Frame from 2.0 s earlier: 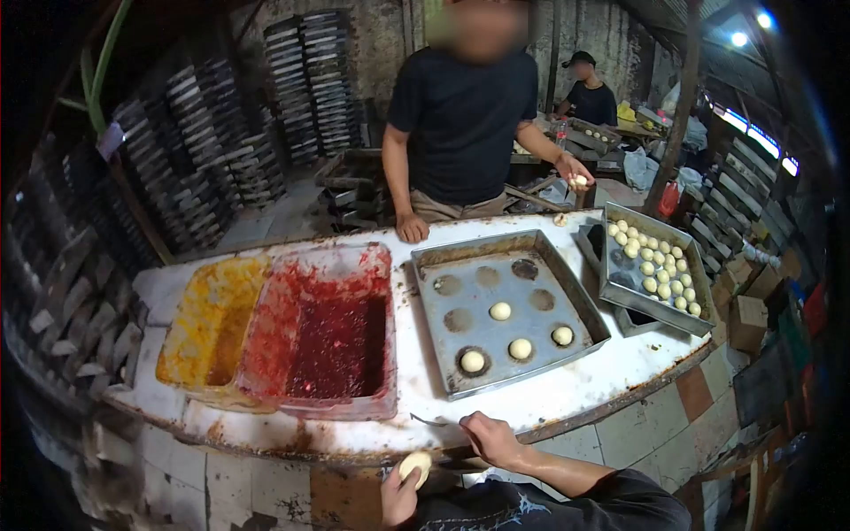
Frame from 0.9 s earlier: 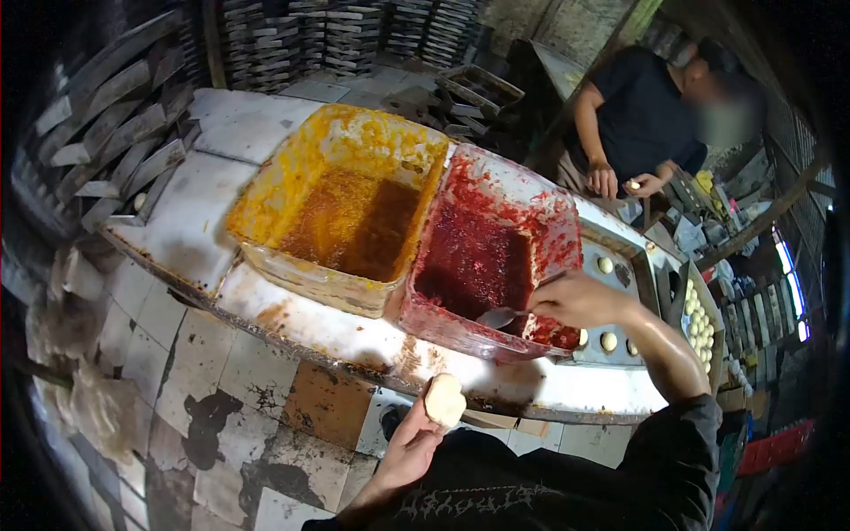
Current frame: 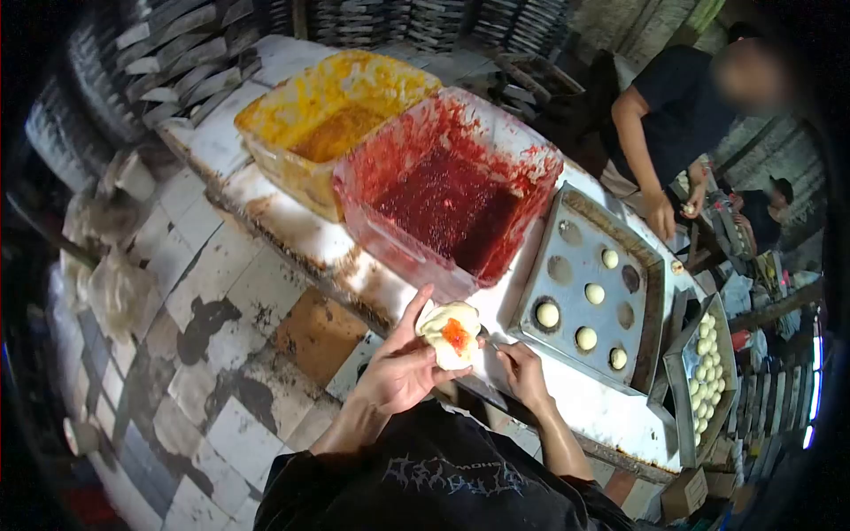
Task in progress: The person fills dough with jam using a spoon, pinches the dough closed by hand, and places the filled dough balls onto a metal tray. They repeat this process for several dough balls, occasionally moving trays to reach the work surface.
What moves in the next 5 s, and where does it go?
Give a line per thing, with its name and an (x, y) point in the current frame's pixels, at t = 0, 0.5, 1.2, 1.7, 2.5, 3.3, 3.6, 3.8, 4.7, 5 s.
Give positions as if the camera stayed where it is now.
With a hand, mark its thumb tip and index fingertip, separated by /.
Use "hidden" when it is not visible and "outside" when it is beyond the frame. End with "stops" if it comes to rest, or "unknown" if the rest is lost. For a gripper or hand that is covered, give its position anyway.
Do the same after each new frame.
pale dough ball: (450, 333) (496, 427) (476, 448) (538, 486) (605, 517) (564, 445) (564, 448) (597, 470) (627, 458) (607, 467)
left hand: (435, 344)/(433, 283) (482, 429)/(478, 372) (460, 453)/(477, 434) (526, 478)/(539, 470) (610, 507)/(622, 488) (559, 430)/(569, 425) (574, 429)/(574, 410) (603, 461)/(610, 433) (627, 453)/(627, 436) (603, 470)/(620, 427)
right hand: (502, 354)/(499, 347) (500, 406)/(493, 406) (478, 467)/(494, 459) (539, 499)/(552, 494) (610, 517)/(624, 506) (559, 459)/(576, 453) (560, 472)/(569, 468) (609, 468)/(619, 459) (626, 474)/(637, 469) (618, 464)/(623, 451)

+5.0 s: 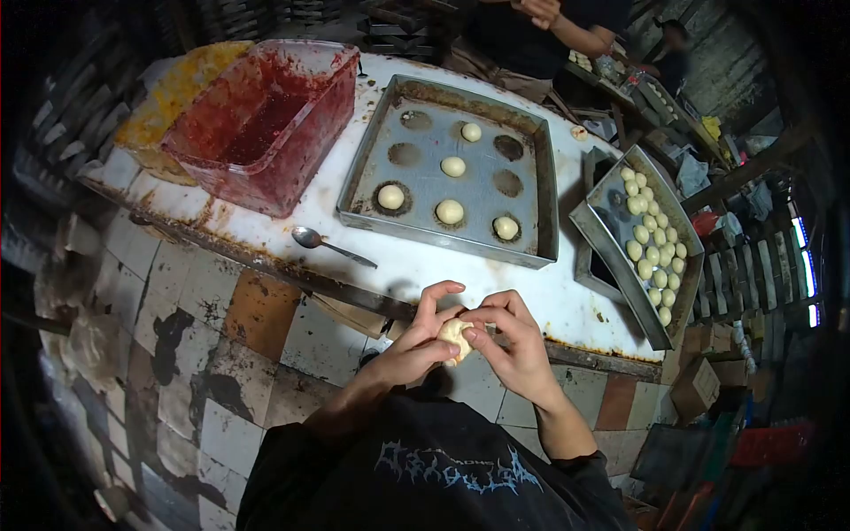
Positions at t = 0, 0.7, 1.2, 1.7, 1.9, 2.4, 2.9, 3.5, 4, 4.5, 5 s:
pale dough ball: (454, 340) (428, 309) (476, 345) (560, 326) (584, 349) (585, 350) (459, 360) (410, 323) (534, 305) (539, 291) (525, 222)
left hand: (455, 347)/(460, 281) (432, 309)/(429, 276) (473, 350)/(475, 265) (556, 331)/(561, 310) (590, 359)/(600, 335) (588, 369)/(595, 356) (458, 360)/(479, 353) (414, 323)/(426, 303) (538, 291)/(536, 275) (542, 309)/(547, 272) (449, 316)/(447, 281)
right hand: (468, 334)/(468, 312) (432, 337)/(446, 316) (492, 345)/(498, 330) (565, 342)/(579, 336) (596, 347)/(607, 340) (585, 357)/(594, 356) (463, 354)/(472, 350) (413, 340)/(423, 328) (550, 317)/(552, 313) (552, 282)/(552, 276) (519, 298)/(529, 288)

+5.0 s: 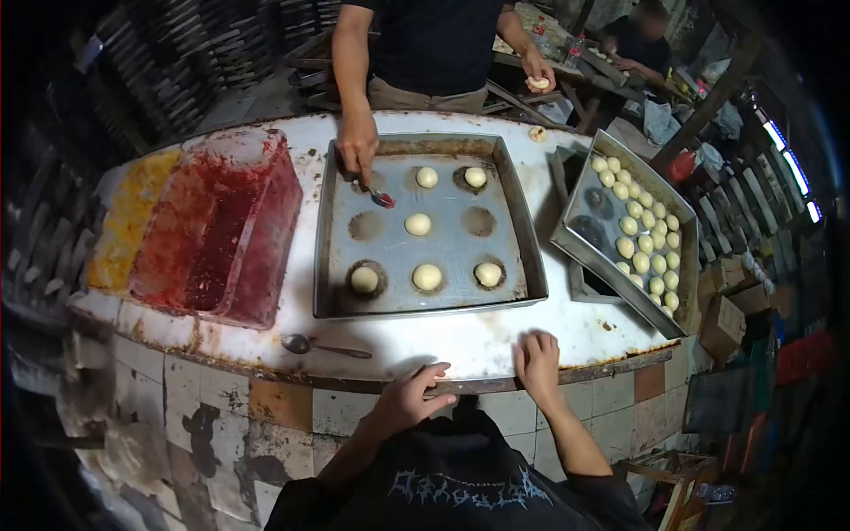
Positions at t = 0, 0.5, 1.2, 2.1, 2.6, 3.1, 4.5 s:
metal spoon: (323, 348) (323, 348) (323, 348) (323, 348) (285, 357) (219, 225) (262, 391)
pale dough ball: (506, 264) (476, 206) (476, 215) stops
pale dough ball: hidden hidden hidden (316, 470) (285, 403) (141, 342) (205, 377)
left hand: (450, 397)/(440, 363) (410, 423)/(411, 397) (542, 408)/(542, 385) (308, 473)/(302, 449) (296, 408)/(280, 388) (130, 346)/(142, 339) (210, 371)/(188, 360)
right hand: (518, 345)/(525, 333) (470, 213)/(471, 200) (634, 230)/(632, 225) (293, 426)/(282, 432) (271, 371)/(271, 367) (208, 227)/(211, 225) (239, 400)/(230, 394)

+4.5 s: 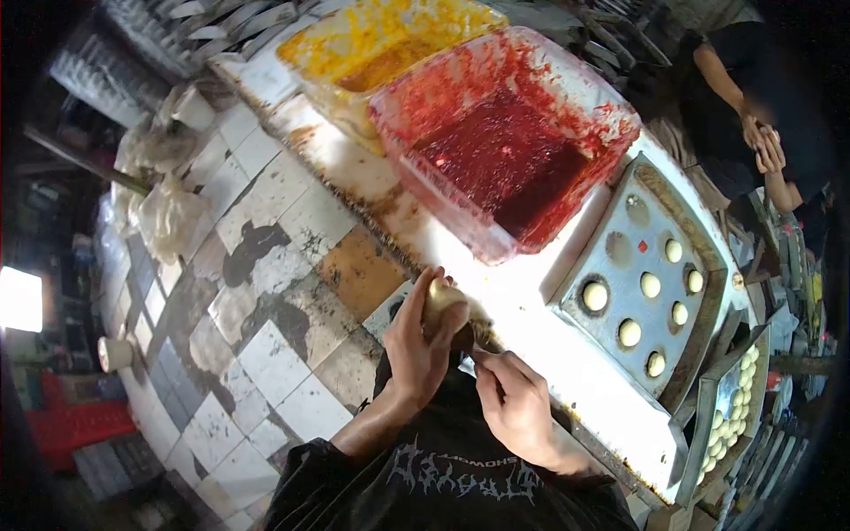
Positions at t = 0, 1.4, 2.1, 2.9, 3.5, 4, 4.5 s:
metal spoon: (474, 345) (545, 339) stops
pale dough ball: (444, 303) outside outside (575, 514) outside outside outside
left hand: (460, 303)/(428, 263) outside/(566, 527) outside (574, 495)/(586, 483) outside/(640, 530) outside (609, 528)/(626, 518)
right hand: (487, 367)/(480, 354) outside outside (570, 514)/(583, 511) outside/(628, 526) outside/(646, 529) (607, 526)/(617, 522)

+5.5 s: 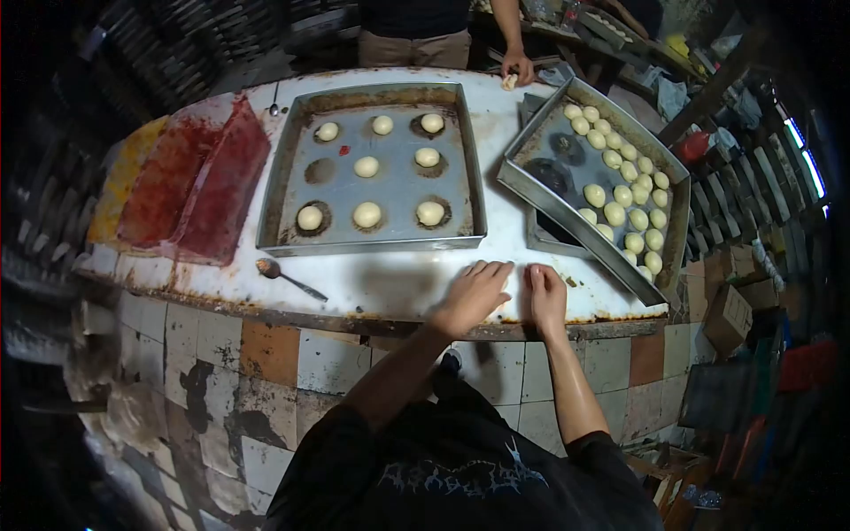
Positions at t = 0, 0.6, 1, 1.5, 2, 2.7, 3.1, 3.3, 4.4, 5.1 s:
metal spoon: (290, 279) (290, 279) (290, 279) (290, 279) (290, 279) (290, 279) (290, 279) (282, 275) (202, 242) (193, 290)
pale dough ball: hidden hidden (287, 162) (303, 154) hidden hidden hidden hidden hidden hidden
pale dough ball: hidden hidden hidden hidden (606, 204) (245, 422) (215, 371) (190, 348) (108, 255) (137, 270)
left hand: (508, 297)/(511, 268) (357, 328)/(351, 293) (275, 324)/(282, 288) (313, 339)/(324, 307) (433, 379)/(435, 346) (223, 415)/(237, 399) (182, 363)/(204, 350) (174, 340)/(187, 324) (100, 267)/(113, 245) (148, 272)/(127, 257)
right hand: (533, 265)/(526, 267) (476, 288)/(481, 276) (302, 168)/(305, 156) (568, 147)/(579, 156) (606, 202)/(610, 192) (234, 368)/(240, 356) (222, 370)/(218, 326) (254, 306)/(246, 283) (160, 216)/(167, 219) (145, 284)/(141, 274)

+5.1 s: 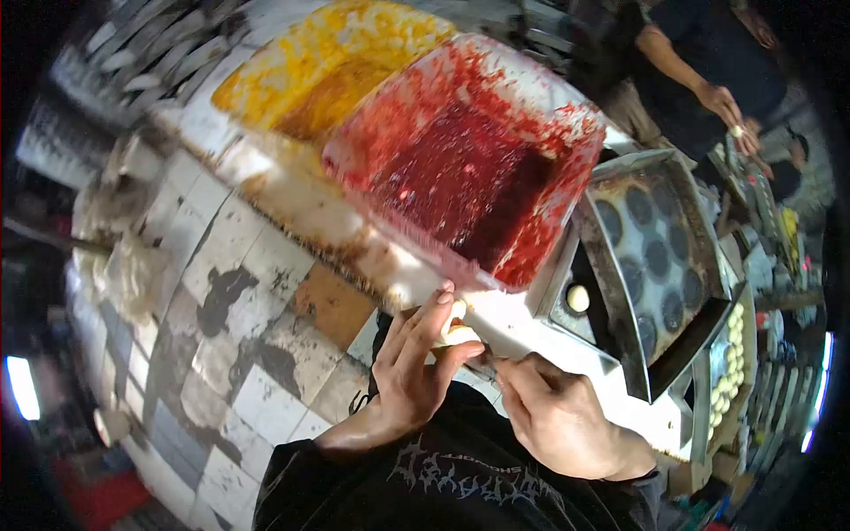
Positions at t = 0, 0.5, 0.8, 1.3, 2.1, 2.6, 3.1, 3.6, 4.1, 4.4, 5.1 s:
metal spoon: (486, 356) (504, 344) (525, 357) stops
pale dough ball: (456, 328) (381, 463) outside outside outside outside outside outside (605, 528) (632, 490) (687, 366)
left hand: (474, 338)/(441, 290) (352, 461)/(368, 436) outside/(391, 515) outside outside outside outside outside (657, 441)/(666, 425) (637, 449)/(648, 424) (604, 456)/(610, 429)
right hand: (509, 388)/(506, 370) (502, 390)/(499, 380) outside outside outside outside outside outside (668, 429)/(672, 423) (644, 423)/(646, 418) (683, 377)/(691, 357)

